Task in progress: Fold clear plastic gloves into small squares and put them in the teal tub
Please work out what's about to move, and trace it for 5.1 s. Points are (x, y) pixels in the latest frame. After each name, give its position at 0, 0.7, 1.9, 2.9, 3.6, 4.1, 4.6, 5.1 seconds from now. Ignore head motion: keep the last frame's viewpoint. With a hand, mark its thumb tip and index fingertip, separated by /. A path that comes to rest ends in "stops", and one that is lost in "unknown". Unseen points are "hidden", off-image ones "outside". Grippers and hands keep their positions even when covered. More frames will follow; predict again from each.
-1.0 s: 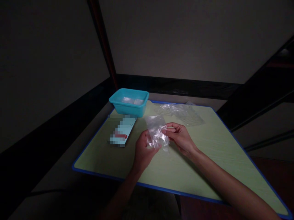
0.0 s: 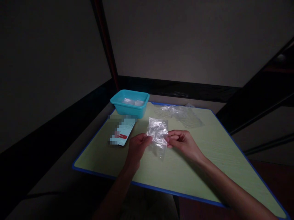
clear plastic glove: (158, 136) (162, 147) (146, 126) (108, 88) (132, 108) (132, 107) (135, 109) (138, 110)
teal plastic tub: (130, 104) (130, 104) (130, 104) (127, 100) stops
left hand: (153, 137)/(153, 141) (151, 142)/(154, 143) (145, 127)/(143, 128) (106, 90)/(104, 90) (136, 104)/(134, 104) (134, 111)/(130, 104) (139, 111)/(138, 111) (141, 113)/(141, 110)
right hand: (164, 140)/(164, 138) (169, 139)/(166, 144) (152, 128)/(153, 118) (138, 108)/(146, 110) (137, 109)/(144, 111) (138, 108)/(145, 110) stops

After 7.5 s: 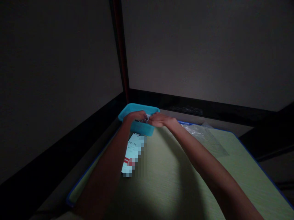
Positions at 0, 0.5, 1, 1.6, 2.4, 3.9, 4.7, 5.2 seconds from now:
clear plastic glove: (209, 141) (209, 141) (209, 141) (211, 146) (217, 165) (199, 185) outside outside
right hand: (147, 123)/(152, 127) (149, 121)/(154, 128) (164, 113)/(155, 121) (184, 148)/(184, 140) (200, 159)/(199, 148) (175, 195)/(169, 175) (218, 165)/(209, 161) (222, 164)/(214, 162)

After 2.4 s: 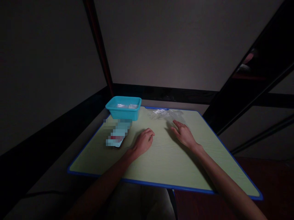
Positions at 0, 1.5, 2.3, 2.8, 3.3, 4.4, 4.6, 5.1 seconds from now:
clear plastic glove: (177, 123) (163, 132) (160, 138) (159, 144) (155, 150) (160, 150) (161, 147) (162, 147)
left hand: (150, 136)/(155, 138) (155, 131)/(156, 126) (161, 136)/(165, 119) (154, 136)/(161, 123) (148, 143)/(159, 129) (152, 133)/(158, 120) (153, 131)/(159, 120) (157, 138)/(158, 125)
right hand: (171, 127)/(171, 122) (154, 151)/(150, 141) (180, 126)/(176, 126) (185, 127)/(181, 128) (182, 130)/(179, 131) (163, 142)/(159, 128) (162, 144)/(159, 125) (165, 138)/(163, 127)

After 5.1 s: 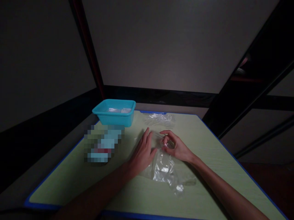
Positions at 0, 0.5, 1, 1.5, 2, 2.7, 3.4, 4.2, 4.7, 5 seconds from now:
clear plastic glove: (159, 162) (160, 156) (160, 155) (156, 150) (158, 153) (159, 159) (161, 159) (162, 155) (165, 158) (161, 158)
left hand: (153, 148)/(154, 133) (150, 144)/(146, 131) (157, 152)/(158, 141) (152, 149)/(157, 142) (153, 164)/(157, 142) (157, 158)/(158, 138) (160, 157)/(160, 141) (149, 163)/(151, 143) (165, 149)/(162, 135) (184, 144)/(176, 134)
right hand: (163, 148)/(160, 135) (181, 138)/(176, 128) (174, 140)/(170, 139) (167, 165)/(159, 160) (183, 173)/(178, 183) (172, 145)/(164, 143) (154, 152)/(154, 138) (176, 149)/(176, 136) (174, 146)/(171, 136) (177, 147)/(170, 136)

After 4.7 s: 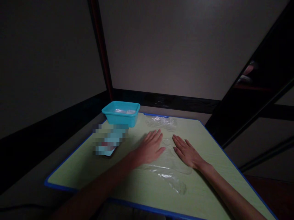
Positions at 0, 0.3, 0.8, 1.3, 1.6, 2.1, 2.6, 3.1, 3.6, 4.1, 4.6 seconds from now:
clear plastic glove: (164, 159) (161, 159) (163, 160) (161, 159) (160, 160) (158, 155) (158, 156) (156, 153) (158, 156) (158, 164) (163, 170)
left hand: (165, 149)/(163, 136) (183, 147)/(176, 137) (178, 150)/(169, 138) (158, 146)/(153, 136) (148, 145)/(145, 136) (147, 145)/(144, 136) (144, 144)/(142, 135) (176, 167)/(171, 153) (145, 161)/(145, 148) (140, 172)/(141, 154) (160, 145)/(159, 136)
right hand: (174, 148)/(172, 138) (177, 150)/(171, 139) (174, 148)/(172, 138) (174, 148)/(172, 138) (174, 147)/(172, 138) (161, 174)/(168, 154) (166, 179)/(174, 157) (168, 178)/(173, 156) (167, 179)/(174, 156) (174, 187)/(177, 160) (158, 136)/(154, 132)

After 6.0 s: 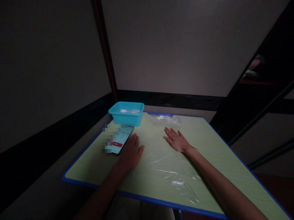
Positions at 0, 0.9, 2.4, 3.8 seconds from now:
clear plastic glove: (164, 164) (167, 158) (166, 151) (169, 149)
left hand: (141, 146)/(137, 137) (152, 138)/(156, 130) (152, 180)/(158, 165) (153, 157)/(157, 154)
right hand: (164, 137)/(164, 130) (173, 133)/(171, 128) (186, 175)/(174, 173) (188, 153)/(182, 141)

